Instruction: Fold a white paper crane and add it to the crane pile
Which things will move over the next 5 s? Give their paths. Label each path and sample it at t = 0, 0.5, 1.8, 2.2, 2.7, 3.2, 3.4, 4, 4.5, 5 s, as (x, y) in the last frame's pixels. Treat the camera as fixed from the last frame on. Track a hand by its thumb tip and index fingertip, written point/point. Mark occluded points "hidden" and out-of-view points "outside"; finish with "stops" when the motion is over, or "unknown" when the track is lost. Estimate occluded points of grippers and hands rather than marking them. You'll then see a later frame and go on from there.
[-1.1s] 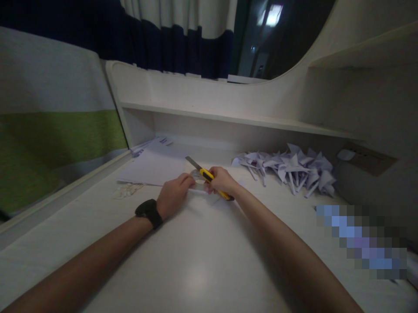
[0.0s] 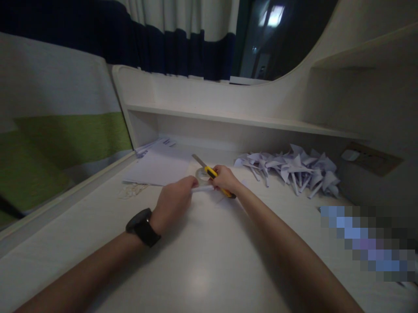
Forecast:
yellow utility knife: (215, 177) (216, 175) (279, 213) (279, 213) (279, 213) (279, 213) (279, 213) (272, 204) (267, 197) (241, 185)
rolled white paper tube: (196, 189) (179, 174) (201, 192) (198, 192) (206, 167) (210, 166) (209, 166) (210, 165) (214, 161) (217, 163)
left hand: (187, 189)/(195, 187) (189, 179)/(186, 180) (217, 197)/(206, 196) (212, 197)/(204, 194) (211, 177)/(208, 176) (215, 180)/(212, 176) (215, 179)/(212, 175) (214, 175)/(212, 175) (213, 172)/(214, 171) (216, 171)/(214, 171)
right hand: (210, 187)/(210, 177) (209, 183)/(212, 174) (254, 200)/(255, 197) (217, 195)/(215, 188) (218, 183)/(218, 175) (216, 183)/(219, 176) (216, 182)/(219, 176) (243, 187)/(244, 183) (267, 203)/(265, 199) (242, 190)/(241, 187)

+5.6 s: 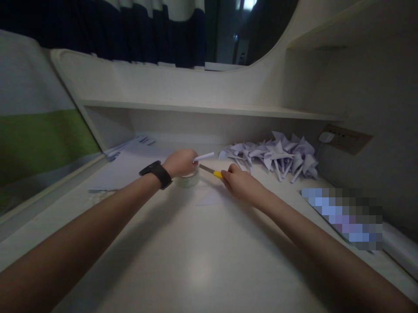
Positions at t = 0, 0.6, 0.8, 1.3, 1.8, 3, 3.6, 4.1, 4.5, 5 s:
yellow utility knife: (222, 176) (206, 172) (206, 173) (206, 173) (231, 174) (276, 218) stops
rolled white paper tube: (198, 158) (192, 158) (189, 159) (184, 155) (169, 163) (198, 207) (189, 211) (206, 225) (209, 221) (209, 217)
left hand: (196, 166)/(195, 166) (195, 167)/(191, 169) (192, 167)/(190, 169) (185, 160)/(184, 163) (190, 169)/(188, 164) (216, 220)/(219, 211) (217, 212)/(214, 207) (231, 236)/(236, 218) (223, 213)/(218, 214) (222, 210)/(220, 218)
right hand: (223, 178)/(225, 180) (193, 171)/(198, 164) (195, 173)/(198, 170) (196, 171)/(200, 171) (222, 171)/(223, 170) (216, 203)/(215, 207) (232, 191)/(232, 184) (210, 210)/(227, 178) (222, 198)/(238, 176) (226, 195)/(243, 177)

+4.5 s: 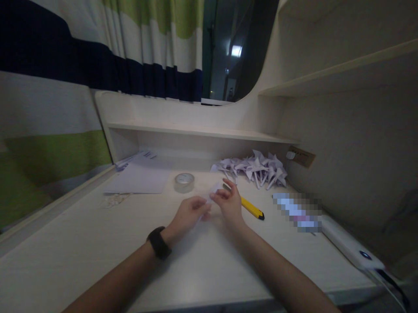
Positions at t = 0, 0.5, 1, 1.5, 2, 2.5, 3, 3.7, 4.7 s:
left hand: (212, 204)/(209, 207) (211, 202)/(210, 210) (203, 205)/(200, 214) (201, 212)/(199, 221) (201, 217)/(197, 226) (202, 217)/(197, 226) (205, 218)/(196, 229) (202, 209)/(193, 222) (200, 207)/(197, 211)
right hand: (211, 194)/(223, 180) (214, 192)/(226, 181) (213, 194)/(215, 195) (208, 210)/(206, 212) (209, 212)/(206, 214) (206, 216)/(205, 216) (207, 217)/(204, 215) (203, 213)/(203, 207) (205, 207)/(202, 206)

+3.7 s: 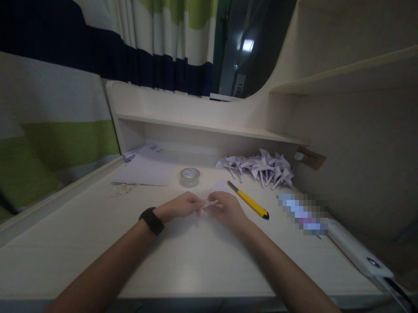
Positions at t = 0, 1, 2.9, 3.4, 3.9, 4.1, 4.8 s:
rolled white paper tube: (202, 205) (202, 203) (204, 203) (202, 198) (209, 195) (208, 196) (205, 188)
left hand: (207, 204)/(198, 217) (206, 202)/(203, 206) unknown
right hand: (208, 208)/(208, 202) (210, 203)/(207, 202) (211, 206)/(208, 204) (212, 202)/(209, 201) (211, 197)/(212, 195) (212, 196)/(212, 197) (208, 189)/(206, 187)

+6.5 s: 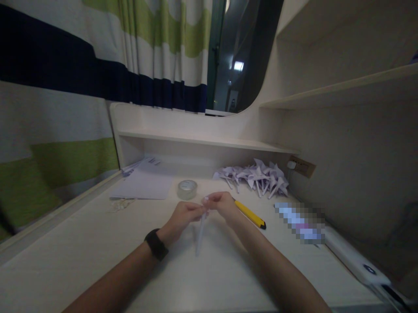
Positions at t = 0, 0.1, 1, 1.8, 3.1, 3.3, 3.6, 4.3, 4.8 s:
rolled white paper tube: (202, 226) (201, 227) (197, 232) (195, 232) (196, 234) (194, 237) (191, 225) (196, 216) (196, 216)
right hand: (202, 202)/(203, 204) (202, 202)/(203, 203) (204, 207)/(205, 201) (203, 206)/(204, 199) (203, 203)/(206, 197) (203, 203)/(205, 197) (204, 202)/(208, 196) (204, 208)/(202, 211) (203, 210)/(204, 213)

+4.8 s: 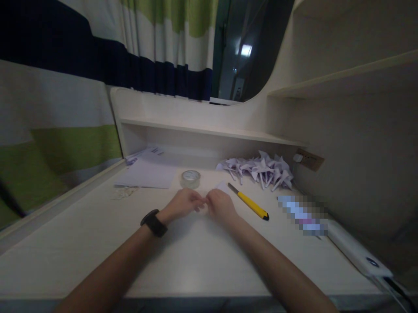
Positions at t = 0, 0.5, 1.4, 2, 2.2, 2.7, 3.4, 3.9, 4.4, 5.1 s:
yellow utility knife: (248, 202) (248, 202) (248, 202) (247, 199) (253, 193) (249, 186) (262, 188) (256, 188) (253, 193) (250, 194)
rolled white paper tube: (199, 206) (201, 207) (197, 219) (194, 216) (195, 218) (196, 219) (203, 217) stops
left hand: (206, 202)/(204, 207) (205, 203)/(202, 209) (211, 219)/(211, 224) (213, 219)/(212, 226) (214, 222)/(213, 228) (216, 226)/(218, 228) (217, 232)/(224, 230) stops
right hand: (207, 200)/(207, 203) (205, 201)/(206, 204) (254, 200)/(258, 195) (248, 203)/(248, 197) (253, 196)/(252, 190) (251, 199)/(250, 193) (280, 182)/(278, 185) (261, 165)/(258, 173) (250, 177)/(254, 187) (247, 179)/(252, 189)

